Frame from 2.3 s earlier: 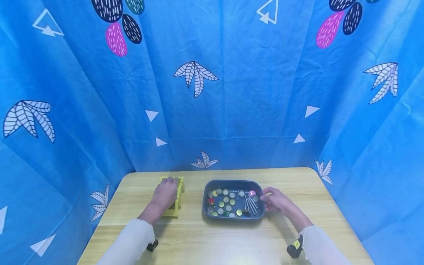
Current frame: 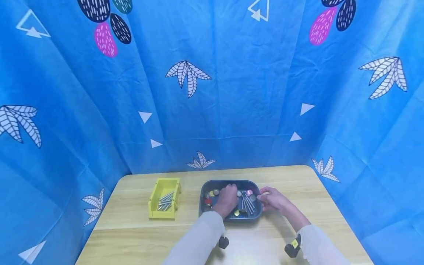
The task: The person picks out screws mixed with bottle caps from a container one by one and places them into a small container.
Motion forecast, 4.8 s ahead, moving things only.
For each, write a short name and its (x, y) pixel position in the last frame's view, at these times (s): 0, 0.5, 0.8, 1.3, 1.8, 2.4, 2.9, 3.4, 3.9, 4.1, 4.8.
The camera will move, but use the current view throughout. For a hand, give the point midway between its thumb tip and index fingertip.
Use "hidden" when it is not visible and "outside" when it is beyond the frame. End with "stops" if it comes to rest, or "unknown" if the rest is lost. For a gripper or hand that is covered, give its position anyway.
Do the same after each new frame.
short silver screw: hidden hidden hidden hidden hidden (225, 190) (212, 195) (191, 193) (174, 194) (171, 194) (169, 196)
left hand: (233, 195) (234, 195) (234, 194) (233, 193) (228, 195) (223, 191) (210, 191) (188, 192) (171, 192) (167, 192) (165, 201)

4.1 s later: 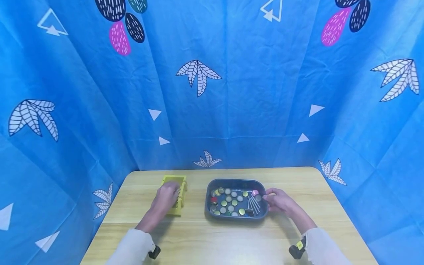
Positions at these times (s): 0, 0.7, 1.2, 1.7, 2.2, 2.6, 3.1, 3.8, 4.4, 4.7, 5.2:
left hand: (174, 189) (171, 198) (172, 197) (170, 189) (176, 179) (192, 177) (215, 180) (235, 194) (241, 202) (244, 204) (247, 203)

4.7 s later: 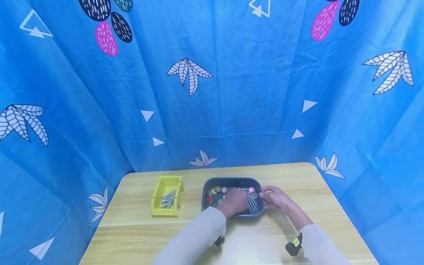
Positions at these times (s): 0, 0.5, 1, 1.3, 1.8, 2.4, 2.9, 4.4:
silver screw: hidden hidden hidden (243, 194) (235, 191) (214, 186) (190, 183) (171, 196)
left hand: (241, 204) (244, 202) (240, 198) (236, 197) (230, 194) (209, 187) (187, 185) (167, 196)

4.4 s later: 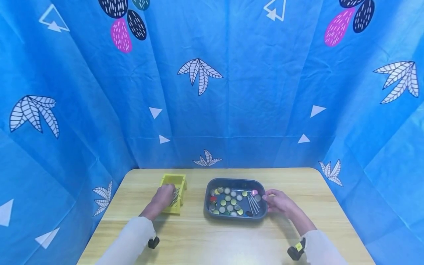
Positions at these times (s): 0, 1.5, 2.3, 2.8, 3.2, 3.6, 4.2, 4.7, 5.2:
left hand: (170, 194) (177, 181) (211, 181) (230, 193) (242, 199) (249, 208) (253, 211) (254, 211) (247, 207)

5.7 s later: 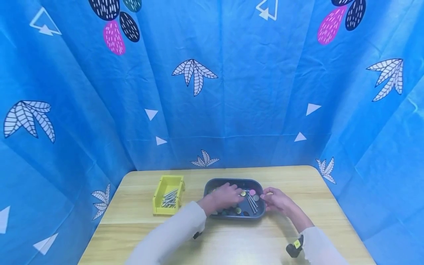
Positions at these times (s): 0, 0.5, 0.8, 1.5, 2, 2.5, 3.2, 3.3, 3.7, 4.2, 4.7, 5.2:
long silver screw: (240, 196) (228, 194) (218, 193) (192, 189) (178, 188) (172, 192) (173, 195) (173, 196) hidden hidden hidden hidden
left hand: (237, 202) (223, 198) (214, 196) (191, 192) (177, 190) (169, 193) (168, 197) (168, 197) (171, 194) (174, 184) (193, 179) (219, 186)

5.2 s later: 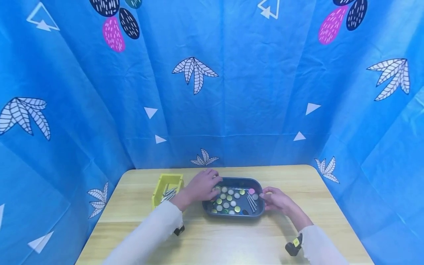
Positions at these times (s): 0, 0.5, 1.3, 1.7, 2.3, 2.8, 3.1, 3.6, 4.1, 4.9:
long silver screw: (250, 204) (250, 204) hidden hidden hidden hidden (242, 195) (229, 191) (213, 186) (188, 179)
left hand: (219, 185) (235, 195) (248, 208) (252, 209) (251, 208) (246, 204) (240, 201) (226, 194) (210, 188) (186, 182)

